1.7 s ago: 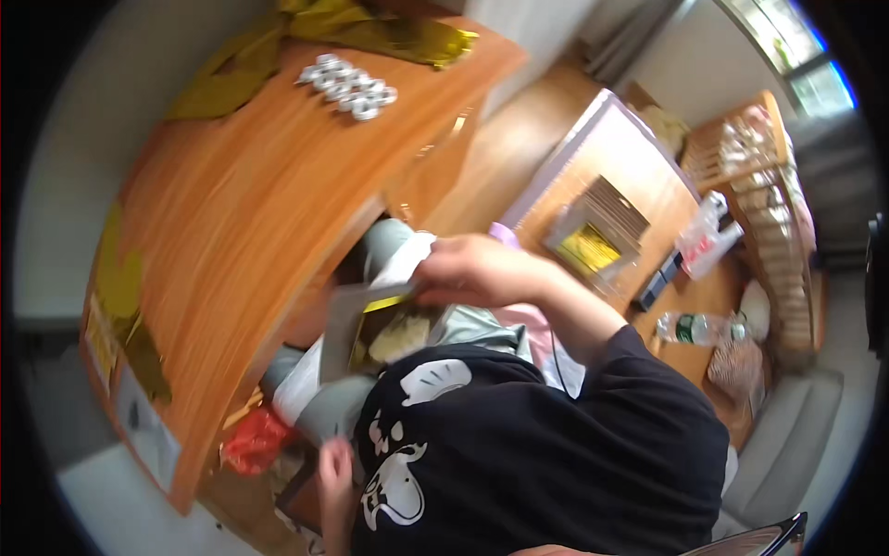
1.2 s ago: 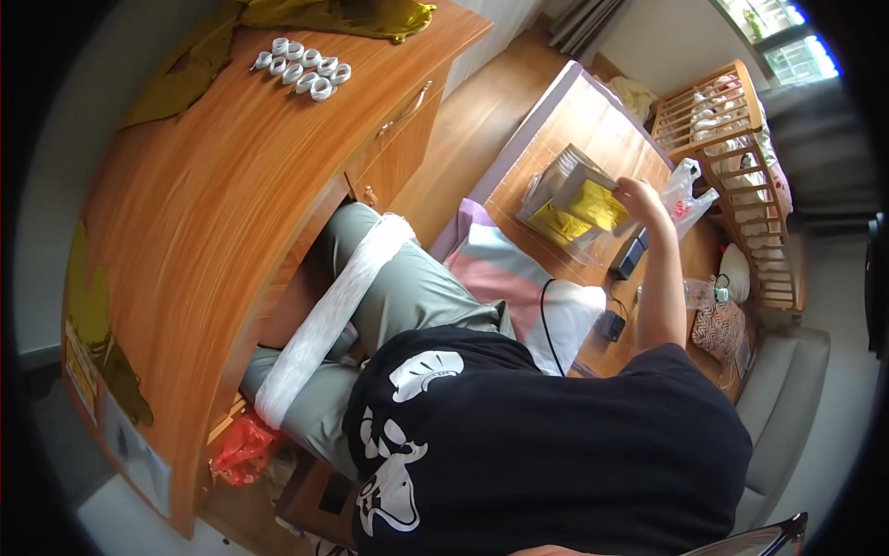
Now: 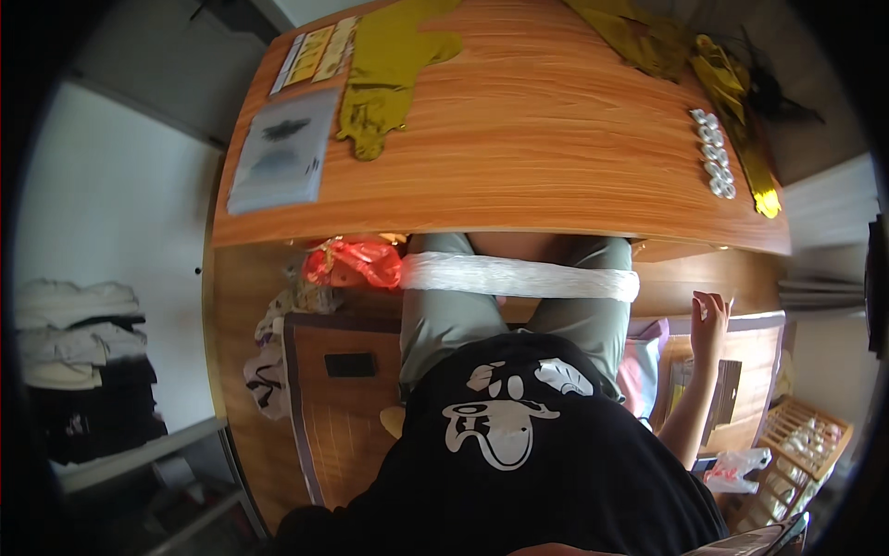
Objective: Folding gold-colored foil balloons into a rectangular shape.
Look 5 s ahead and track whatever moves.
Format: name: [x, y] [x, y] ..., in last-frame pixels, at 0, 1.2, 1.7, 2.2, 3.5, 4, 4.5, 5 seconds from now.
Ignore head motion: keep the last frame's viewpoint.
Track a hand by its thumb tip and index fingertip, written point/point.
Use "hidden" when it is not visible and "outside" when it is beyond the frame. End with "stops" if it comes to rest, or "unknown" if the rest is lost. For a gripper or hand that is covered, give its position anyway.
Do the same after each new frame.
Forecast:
left hand: [396, 423]/[395, 416] [417, 307]/[419, 306] [402, 291]/[401, 290] [379, 270]/[370, 274] [384, 294]/[337, 286] [420, 501]/[556, 448] [661, 99]/[665, 66] [630, 88]/[616, 56]
right hand: [698, 302]/[698, 297] [428, 292]/[413, 280] [432, 271]/[425, 270] [410, 259]/[407, 255] [483, 290]/[471, 262] [669, 90]/[664, 79] [635, 77]/[634, 70] [629, 59]/[630, 58]

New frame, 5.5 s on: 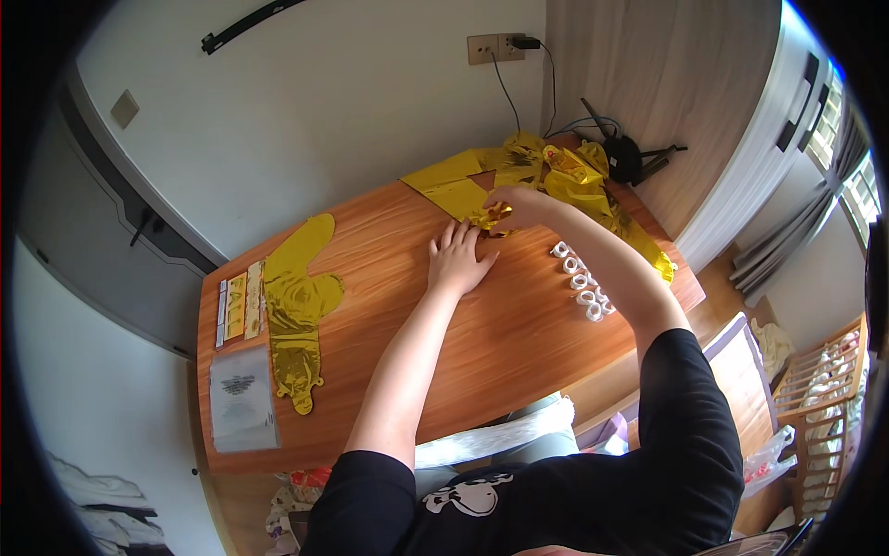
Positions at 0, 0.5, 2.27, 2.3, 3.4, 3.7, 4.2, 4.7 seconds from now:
gold foil letter A balloon: [475, 178] [476, 179] [548, 15] [548, 11] [500, 493] [459, 404] [392, 400] [373, 436]
left hand: [494, 253]/[473, 226] [495, 251]/[476, 216] [496, 250]/[485, 226] [494, 251]/[483, 226] [391, 398]/[378, 390] [404, 377]/[373, 339] [327, 371]/[306, 358] [320, 389]/[289, 380]
right hand: [491, 223]/[490, 208] [493, 223]/[494, 217] outside outside [416, 287]/[420, 245] [402, 256]/[415, 233] [445, 332]/[440, 302] [333, 375]/[319, 358]

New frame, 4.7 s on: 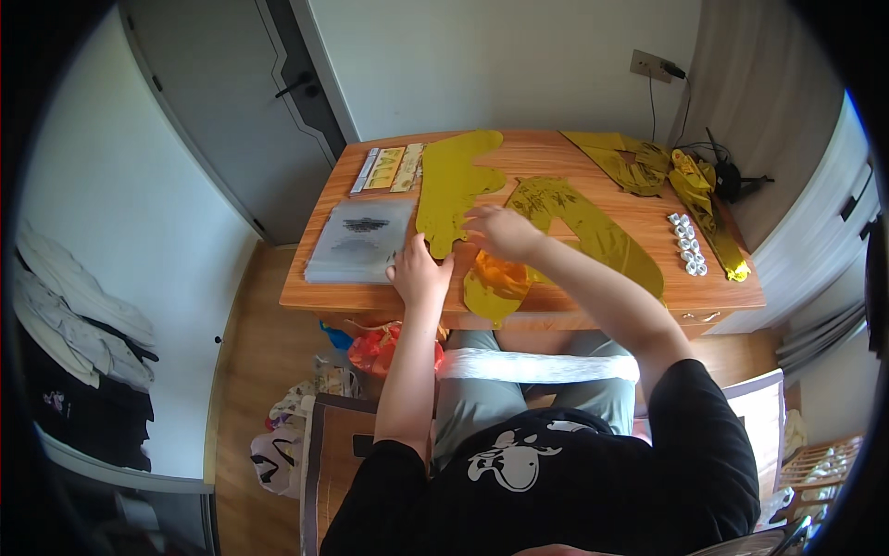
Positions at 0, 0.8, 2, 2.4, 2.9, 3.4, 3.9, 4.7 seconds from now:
gold foil letter A balloon: [556, 239] [556, 239] [551, 225] [618, 241] [618, 241] [618, 241] [602, 240] [599, 226]
long lobed gold foil balloon: [451, 183] [473, 166] [593, 226] [589, 248] [569, 221] [565, 234] [560, 231] [569, 221]
left hand: [450, 255]/[425, 236] [457, 251]/[442, 239] [522, 258]/[508, 225] [597, 231]/[588, 205] [542, 200]/[538, 188] [517, 224]/[508, 197] [511, 227]/[507, 207] [536, 227]/[539, 211]
right hand: [473, 243]/[464, 227] [524, 153]/[510, 162] [599, 305]/[587, 294] [585, 321]/[573, 304] [581, 319]/[577, 300] [571, 334]/[571, 297] [574, 309]/[567, 286] [602, 299]/[599, 270]

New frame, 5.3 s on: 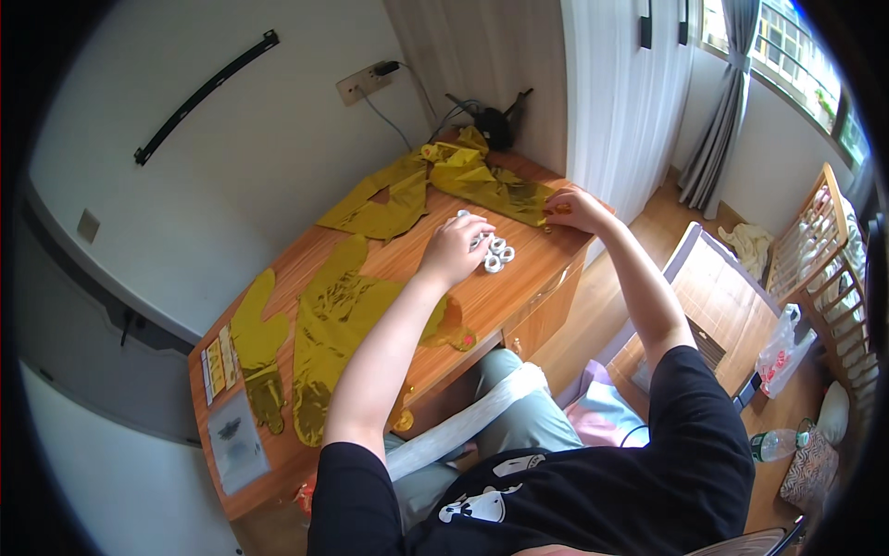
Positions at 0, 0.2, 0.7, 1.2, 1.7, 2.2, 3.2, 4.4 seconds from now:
long gold foil balloon with angled end: [489, 183] [486, 181] [492, 181] [492, 183] [492, 181] [493, 181] [489, 178] [634, 16]
left hand: [487, 240]/[490, 230] [517, 212]/[518, 206] [534, 216]/[530, 208] [526, 205]/[522, 206] [533, 208]/[526, 209] [529, 202]/[522, 203] [543, 221]/[535, 199] [508, 162]/[476, 159]
right hand: [550, 219]/[548, 209] [544, 218]/[542, 211] [538, 199]/[546, 199] [544, 221]/[550, 212] [544, 212]/[548, 206] [556, 207]/[556, 200] [536, 171]/[537, 165] unknown

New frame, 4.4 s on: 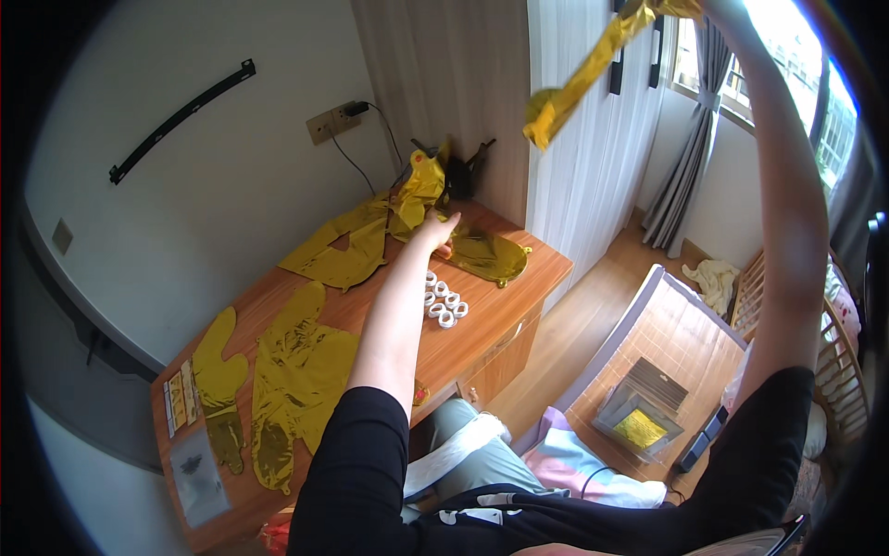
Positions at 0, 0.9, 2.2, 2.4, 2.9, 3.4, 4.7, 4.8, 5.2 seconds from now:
long gold foil balloon with angled end: [597, 63] [554, 403] [306, 433] [297, 399] [307, 395] [321, 392] [313, 406] stops
left hand: [461, 212]/[431, 208] [548, 365]/[574, 379] [291, 464]/[311, 438] [263, 395]/[284, 380] [279, 393]/[270, 370] [290, 375]/[296, 374] [284, 362]/[260, 333] [280, 375]/[255, 356] [287, 417]/[258, 392]
right hand: outside [542, 508]/[543, 497] [315, 309]/[308, 307] [296, 283]/[296, 287] [341, 345]/[337, 340] [351, 359]/[344, 353] [351, 363]/[342, 356] [353, 362]/[344, 355] [350, 373]/[342, 365]

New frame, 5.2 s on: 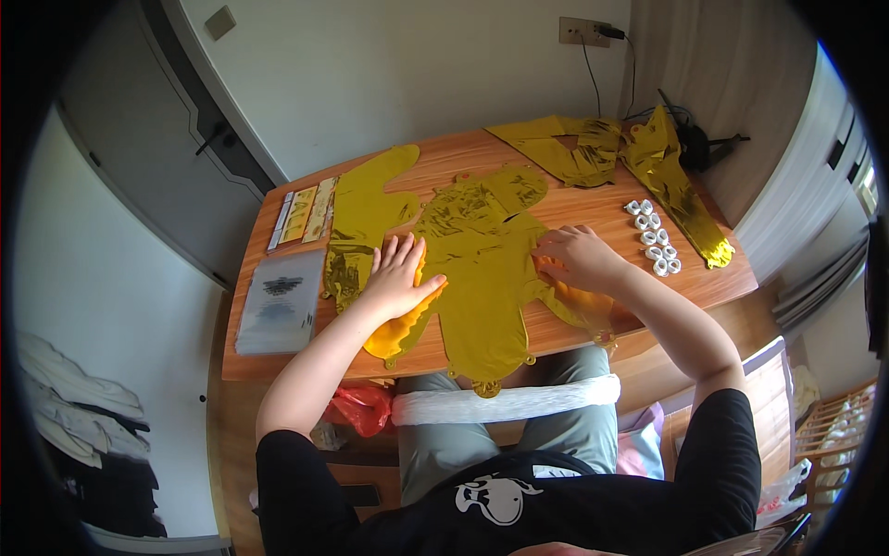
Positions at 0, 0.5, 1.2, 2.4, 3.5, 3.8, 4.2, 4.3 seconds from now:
right hand: [547, 267]/[540, 255] [553, 268]/[542, 253] [544, 268]/[533, 251] [549, 268]/[537, 251] [516, 181]/[540, 166] [503, 187]/[531, 163] [519, 187]/[534, 167] [521, 184]/[525, 164]

